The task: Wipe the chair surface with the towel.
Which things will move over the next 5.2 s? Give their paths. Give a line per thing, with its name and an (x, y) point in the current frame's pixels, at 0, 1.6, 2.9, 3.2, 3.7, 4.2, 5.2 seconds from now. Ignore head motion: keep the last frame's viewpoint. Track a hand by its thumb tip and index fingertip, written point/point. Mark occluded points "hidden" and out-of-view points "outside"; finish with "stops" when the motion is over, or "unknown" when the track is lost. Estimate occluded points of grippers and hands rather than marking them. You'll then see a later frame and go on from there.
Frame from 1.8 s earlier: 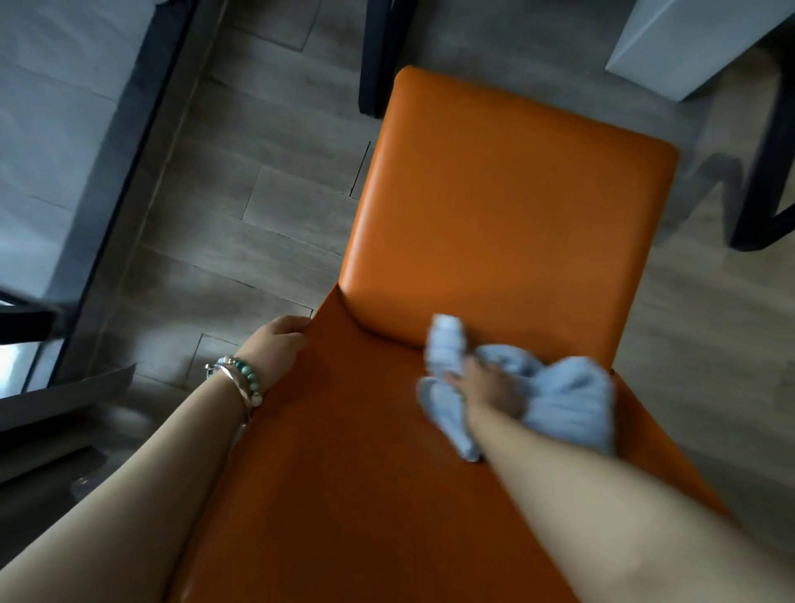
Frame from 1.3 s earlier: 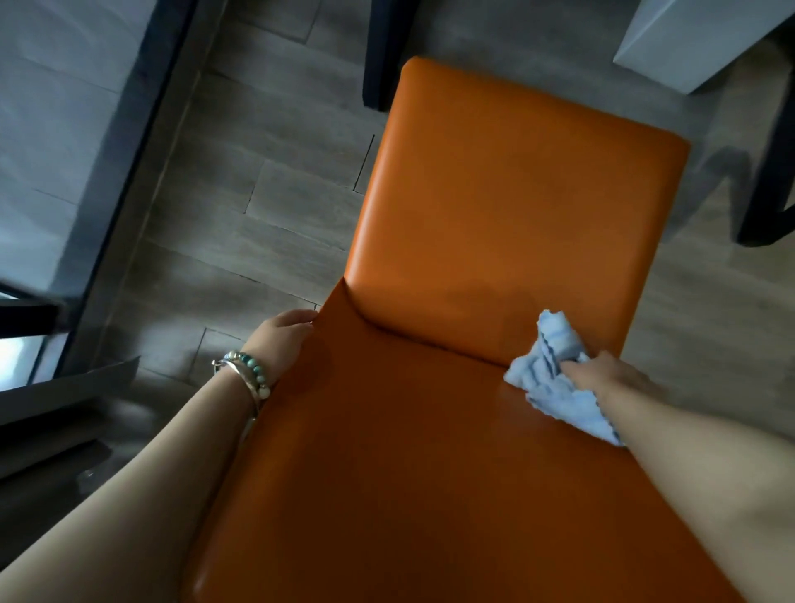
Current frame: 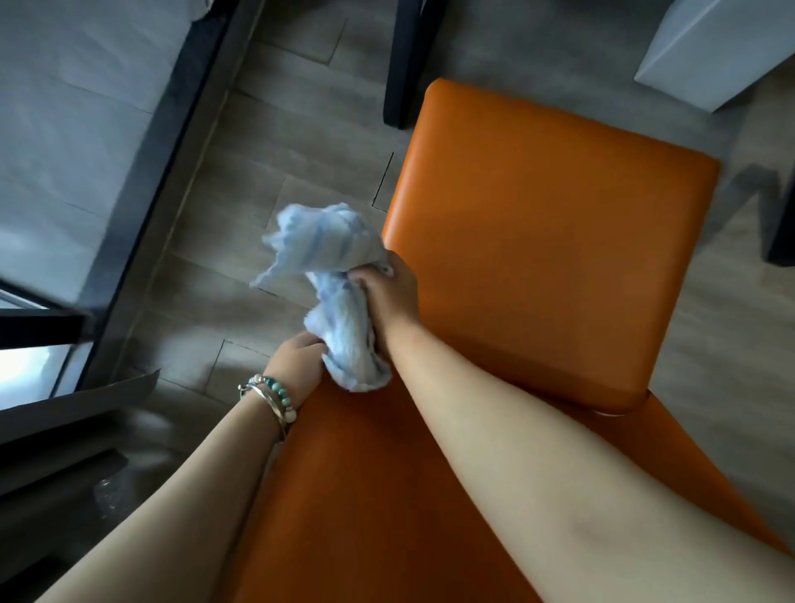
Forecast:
light blue striped towel: (333, 283) (494, 407) (49, 550) (94, 404) (206, 159) (364, 126) (376, 286)
left hand: (315, 353)/(334, 356) (322, 358)/(329, 350) (34, 452)/(121, 357) (36, 307)/(72, 272) (250, 85)/(256, 93) (404, 75)/(394, 64) (379, 289)/(383, 257)
right hand: (348, 271)/(353, 266) (491, 422)/(505, 407) outside (239, 390)/(261, 373) (361, 205)/(380, 205) (450, 181)/(488, 167) (461, 215)/(481, 202)

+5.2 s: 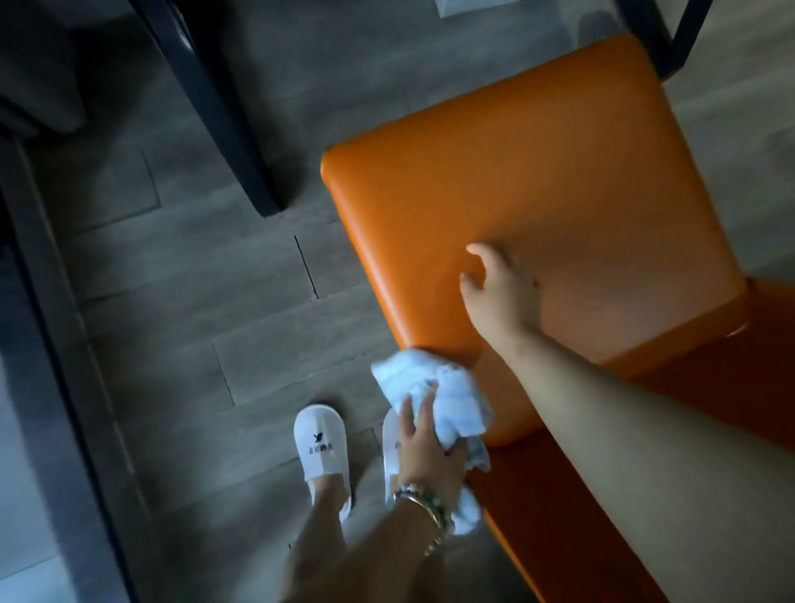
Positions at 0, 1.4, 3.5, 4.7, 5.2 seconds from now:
light blue striped towel: (445, 408) outside outside outside outside
right hand: (468, 268)/(472, 238) outside outside outside outside

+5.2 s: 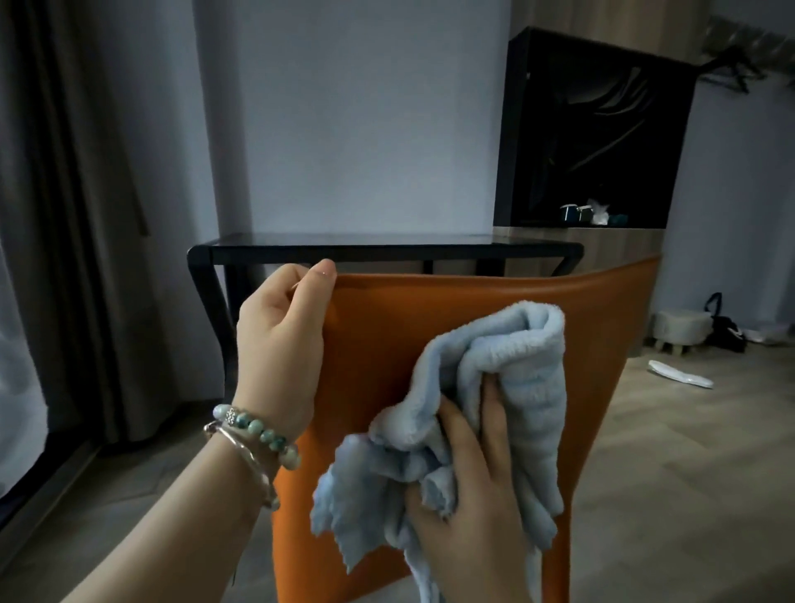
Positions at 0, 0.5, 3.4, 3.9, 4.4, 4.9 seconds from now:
light blue striped towel: (441, 423) (525, 391) hidden hidden (437, 415) (290, 349)
right hand: (404, 475)/(439, 374) (505, 376)/(552, 347) unknown

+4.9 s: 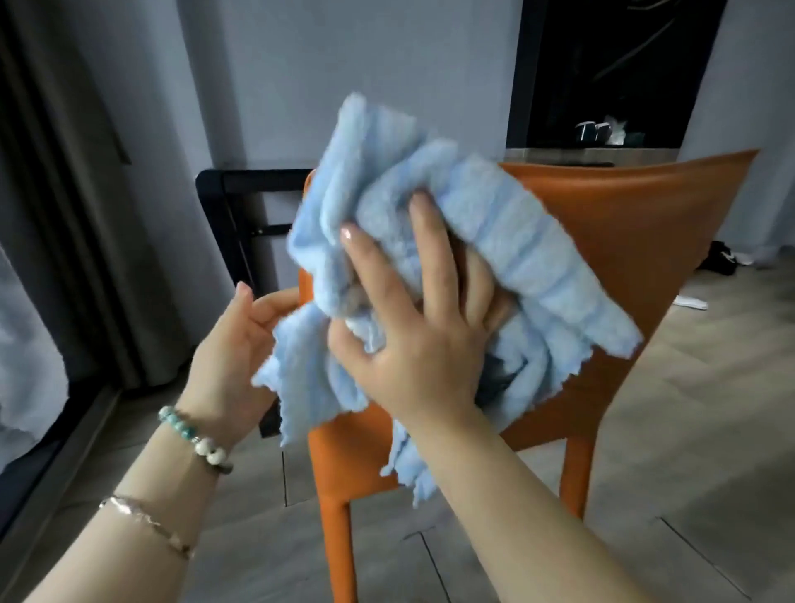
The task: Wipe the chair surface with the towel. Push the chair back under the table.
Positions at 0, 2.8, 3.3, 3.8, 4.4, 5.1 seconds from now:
light blue striped towel: (447, 267) (325, 449) (133, 117) outside outside (719, 279)
left hand: (251, 283)/(321, 305) (307, 356)/(322, 355) (94, 55)/(139, 94) outside outside (653, 107)/(666, 94)
right hand: (345, 287)/(356, 217) (293, 416)/(292, 430) unknown

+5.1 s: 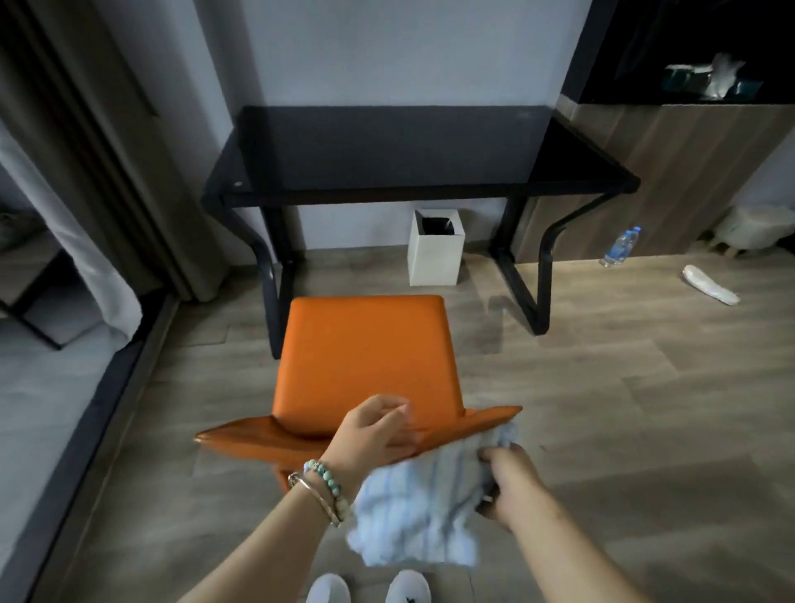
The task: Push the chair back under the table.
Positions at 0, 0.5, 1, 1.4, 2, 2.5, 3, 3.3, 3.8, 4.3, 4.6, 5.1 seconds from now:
light blue striped towel: (425, 497) (412, 515) (385, 500) (394, 476) (376, 343) (370, 290) (393, 330) (392, 325) (379, 273) (367, 240) stops
orange leather chair: (366, 392) (366, 392) (370, 398) (369, 392) (363, 322) (354, 290) (367, 317) (367, 313) (362, 282) (359, 264) stops
left hand: (405, 410)/(411, 408) (299, 437)/(297, 470) (308, 432)/(296, 439) (307, 417)/(305, 413) (302, 279)/(296, 282) (307, 237)/(304, 238) (322, 295)/(316, 293) (325, 296)/(315, 291) (322, 242)/(313, 242) (318, 207)/(311, 211) (319, 206)/(311, 213) (338, 215)/(339, 225)
right hand: (478, 459)/(472, 450) (421, 405)/(443, 440) (413, 417)/(427, 423) (418, 405)/(427, 406) (407, 273)/(410, 285) (394, 236)/(398, 247) (408, 285)/(417, 292) (406, 279)/(416, 286) (389, 229)/(397, 239) (381, 204)/(393, 211) (376, 192)/(392, 215) (383, 211)/(384, 213)

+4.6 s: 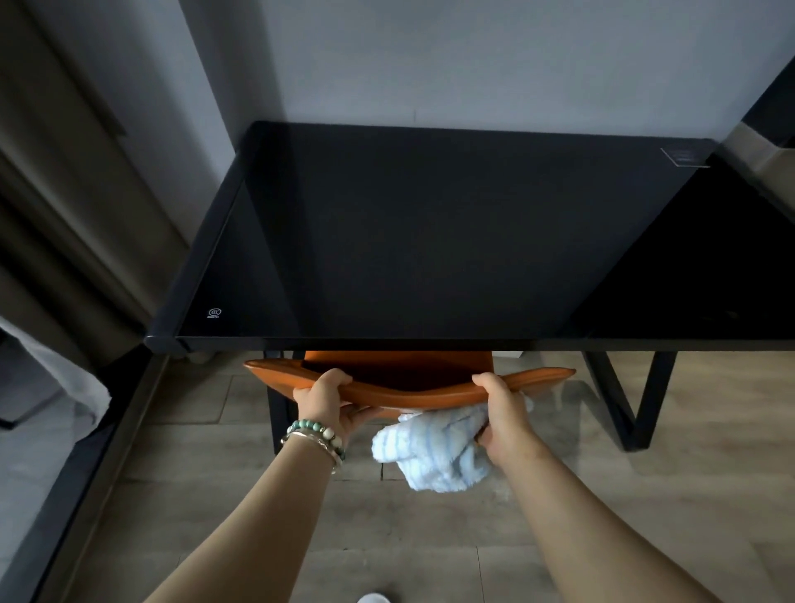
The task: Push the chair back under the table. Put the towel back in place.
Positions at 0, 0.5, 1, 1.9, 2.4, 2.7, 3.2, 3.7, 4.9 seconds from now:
light blue striped towel: (435, 448) (442, 495) (482, 482) (569, 440) (566, 441) (625, 415) outside outside outside
left hand: (354, 379)/(340, 373) (391, 433)/(390, 434) (476, 415)/(460, 409) (551, 380)/(540, 316) (561, 431)/(549, 285) (606, 353)/(604, 313) outside outside outside
right hand: (465, 369)/(481, 381) (484, 449)/(480, 427) (554, 401)/(569, 403) (706, 342)/(612, 310) (577, 417)/(637, 303) (690, 374)/(693, 361) outside outside outside

